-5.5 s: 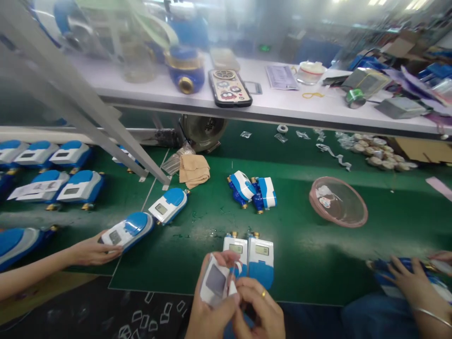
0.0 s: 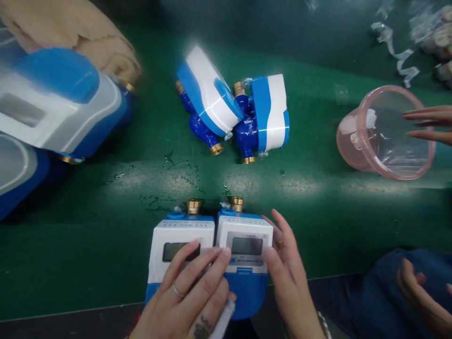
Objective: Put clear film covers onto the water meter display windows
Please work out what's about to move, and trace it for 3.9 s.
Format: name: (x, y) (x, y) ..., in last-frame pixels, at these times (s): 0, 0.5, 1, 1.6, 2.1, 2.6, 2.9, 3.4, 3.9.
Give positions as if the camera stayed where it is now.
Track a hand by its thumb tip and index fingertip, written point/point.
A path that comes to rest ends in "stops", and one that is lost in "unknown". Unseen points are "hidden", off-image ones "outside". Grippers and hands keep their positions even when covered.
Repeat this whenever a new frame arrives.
stack of clear film covers: (223, 319) outside hidden hidden hidden hidden hidden hidden hidden
clear printed film cover: (247, 248) (282, 229) hidden hidden hidden hidden hidden hidden hidden
blue and white water meter: (244, 261) (271, 251) hidden hidden hidden hidden hidden hidden hidden
left hand: (216, 298)/(228, 294) outside/(153, 290) unknown
right hand: (268, 245)/(272, 219) (275, 235)/(284, 211) unknown

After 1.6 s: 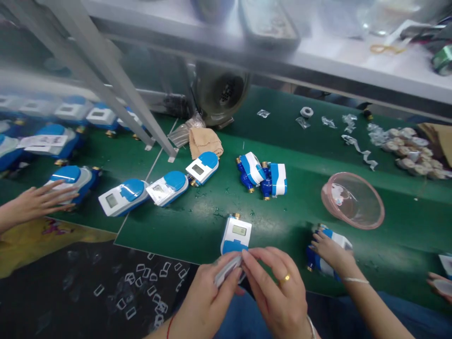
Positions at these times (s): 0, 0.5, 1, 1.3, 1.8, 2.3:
stack of clear film covers: (228, 270) (215, 293) (213, 321) (217, 329) (218, 319) (195, 280)
left hand: (244, 268)/(254, 266) (235, 295)/(248, 279) (236, 324)/(258, 303) outside/(262, 314) (242, 328)/(259, 313) (224, 295)/(219, 270)
right hand: (255, 268)/(245, 255) (252, 299)/(239, 288) (254, 318)/(241, 322) (264, 333)/(253, 337) (263, 334)/(243, 313) (233, 306)/(219, 311)

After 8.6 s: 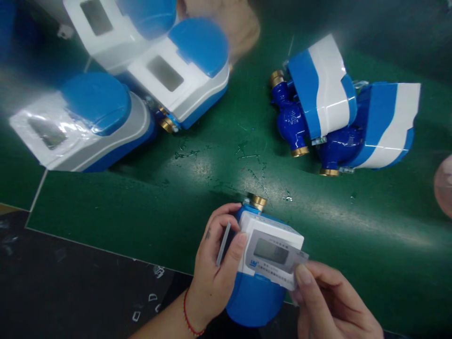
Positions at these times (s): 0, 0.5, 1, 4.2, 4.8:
stack of clear film covers: (224, 243) (223, 242) (223, 242) (234, 154) (219, 216)
blue and white water meter: (314, 94) (314, 94) (314, 94) (270, 157) (256, 217)
blue and white water meter: (374, 127) (374, 127) (374, 127) hidden (328, 237)
left hand: (237, 231)/(240, 238) (241, 235)/(241, 236) (251, 241)/(239, 233) (264, 141)/(259, 135) (248, 217)/(248, 205)

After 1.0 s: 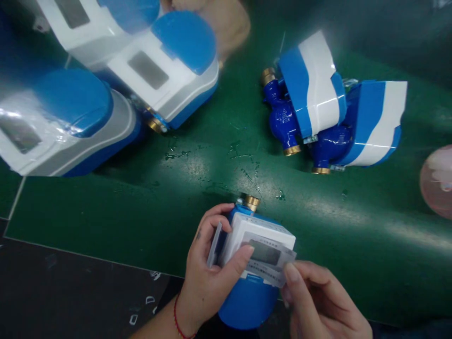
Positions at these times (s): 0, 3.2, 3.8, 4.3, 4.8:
stack of clear film covers: (215, 245) (225, 155) (210, 219) (228, 277) hidden
blue and white water meter: (305, 92) (262, 156) (249, 218) (262, 267) (263, 264)
blue and white water meter: (364, 125) hidden (321, 235) (321, 291) hidden
left hand: (244, 243)/(231, 235) (255, 140)/(250, 134) (239, 219)/(240, 207) (249, 272)/(248, 255) (89, 126)/(105, 133)

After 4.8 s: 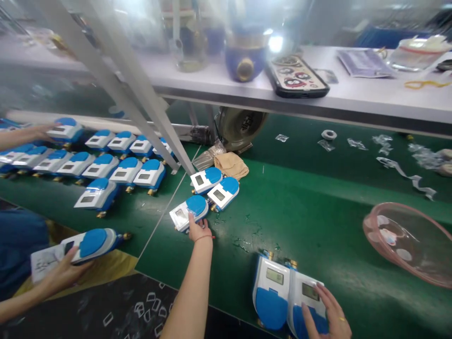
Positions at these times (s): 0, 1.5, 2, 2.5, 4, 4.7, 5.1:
stack of clear film covers: hidden (220, 273) (219, 284) outside (244, 318) outside outside
blue and white water meter: (271, 291) (240, 281) (243, 285) (252, 286) (249, 284) (269, 314) (269, 314)
blue and white water meter: (189, 213) (216, 227) stops
blue and white water meter: hidden (323, 313) (323, 313) (323, 313) (303, 305) outside outside
left hand: (193, 212)/(193, 213) (230, 271)/(230, 268) (239, 289)/(228, 282) (282, 337)/(282, 334) (251, 316)/(251, 314) outside outside

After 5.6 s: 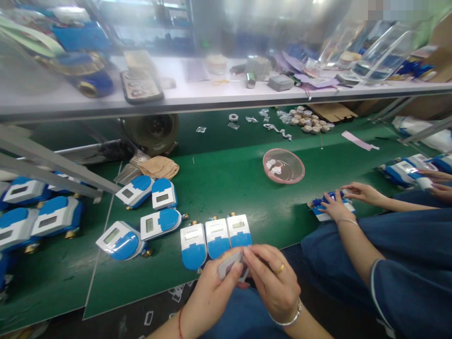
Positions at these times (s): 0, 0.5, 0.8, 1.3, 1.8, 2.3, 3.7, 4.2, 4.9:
stack of clear film covers: (232, 265) (233, 264) (233, 264) (233, 264) (228, 258) (223, 251) (208, 281) (219, 265) (230, 249)
clear printed film cover: hidden hidden hidden hidden hidden (240, 240) (255, 255) (246, 243) (236, 231)
left hand: (246, 263)/(254, 250) (248, 262)/(256, 251) (248, 264)/(257, 250) (249, 264)/(257, 250) (242, 255)/(254, 243) (235, 248)/(241, 237) (223, 269)/(219, 271) unknown
right hand: (254, 263)/(246, 252) (256, 262)/(248, 254) (254, 262)/(248, 251) (256, 261)/(248, 254) (252, 257)/(239, 249) (245, 252)/(237, 251) (264, 251)/(265, 257) unknown

